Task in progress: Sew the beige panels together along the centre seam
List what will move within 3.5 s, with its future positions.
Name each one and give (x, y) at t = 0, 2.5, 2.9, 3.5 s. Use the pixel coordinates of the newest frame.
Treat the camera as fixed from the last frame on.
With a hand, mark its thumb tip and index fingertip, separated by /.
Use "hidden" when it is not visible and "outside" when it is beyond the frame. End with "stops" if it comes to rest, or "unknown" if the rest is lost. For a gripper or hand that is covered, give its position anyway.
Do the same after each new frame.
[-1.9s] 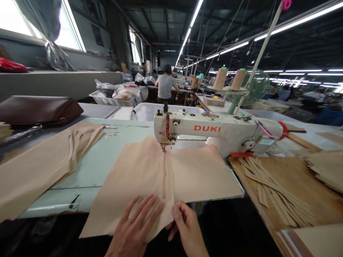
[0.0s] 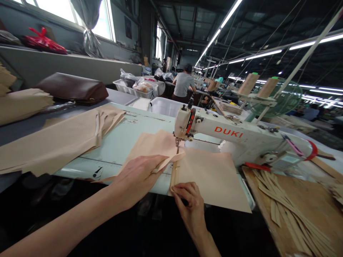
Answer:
beige fabric panel with zipper: (177, 170) (176, 158) (176, 154) (177, 154)
right hand: (175, 193)/(171, 190) (180, 164)/(174, 159) (183, 160)/(174, 152) (180, 149)/(180, 149)

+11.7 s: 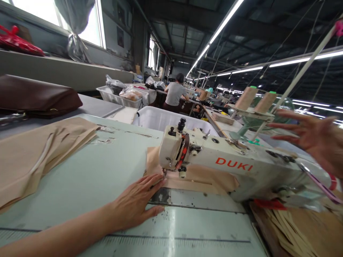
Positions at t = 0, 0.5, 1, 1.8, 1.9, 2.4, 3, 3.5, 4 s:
beige fabric panel with zipper: (194, 180) (192, 178) (192, 180) (194, 178) (194, 179) (195, 179) (197, 243) (202, 251) (199, 246)
left hand: (161, 208)/(167, 180) (163, 208)/(167, 180) (159, 209)/(165, 183) (158, 208)/(166, 180) (158, 208)/(167, 180) (162, 205)/(171, 179) outside outside outside

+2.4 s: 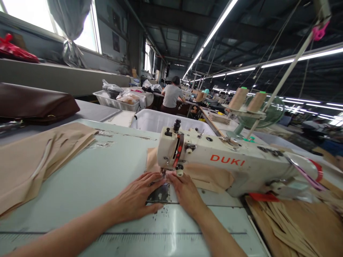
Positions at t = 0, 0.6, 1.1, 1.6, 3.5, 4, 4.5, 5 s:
beige fabric panel with zipper: (193, 177) (196, 236) (200, 241) (197, 237) (188, 203) (188, 195) (188, 196) (190, 207)
left hand: (162, 203)/(170, 178) outside outside outside (152, 225)/(165, 194) (154, 211)/(166, 187) (152, 216)/(165, 196) (151, 230)/(167, 213)
right hand: (176, 182)/(169, 173) (181, 248)/(167, 244) outside/(170, 248) outside unknown

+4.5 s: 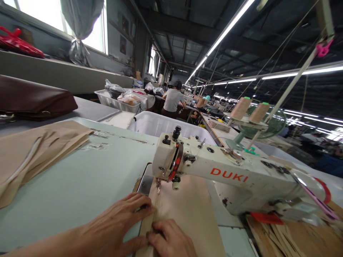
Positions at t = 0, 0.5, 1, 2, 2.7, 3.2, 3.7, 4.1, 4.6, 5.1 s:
beige fabric panel with zipper: (183, 213) (185, 227) (184, 227) (184, 212) (181, 201) (182, 195) (182, 196) (178, 207) (163, 246) (184, 226)
left hand: (140, 237)/(157, 212) (137, 256)/(158, 235) outside/(158, 238) (133, 252)/(161, 228) (143, 232)/(163, 204) (148, 224)/(164, 194) (150, 229)/(163, 192) (151, 227)/(164, 193) (145, 220)/(159, 197) (147, 227)/(161, 197)
right hand: (150, 234)/(149, 238) (159, 192)/(157, 191) (161, 193)/(162, 193) (163, 207)/(157, 194) (166, 205)/(157, 199) (167, 197)/(159, 187) (169, 199)/(160, 186) (176, 183)/(175, 186) (167, 205)/(164, 189) (163, 205)/(159, 190)

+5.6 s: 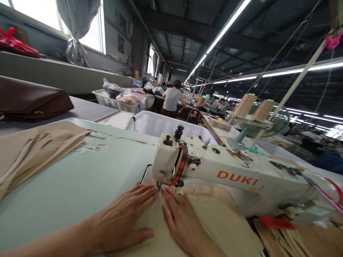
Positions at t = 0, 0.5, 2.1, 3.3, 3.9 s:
beige fabric panel with zipper: (188, 223) (185, 224) outside outside outside
pink-handled thread snips: (324, 196) (324, 196) (326, 198) (247, 223) (132, 246)
left hand: (151, 234)/(163, 197) (149, 230)/(161, 195) (118, 224)/(129, 225) (107, 232)/(118, 229) (107, 235)/(124, 230)
right hand: (166, 208)/(162, 190) (166, 209)/(162, 189) (315, 192)/(322, 199) (234, 223)/(231, 221) (133, 244)/(138, 235)

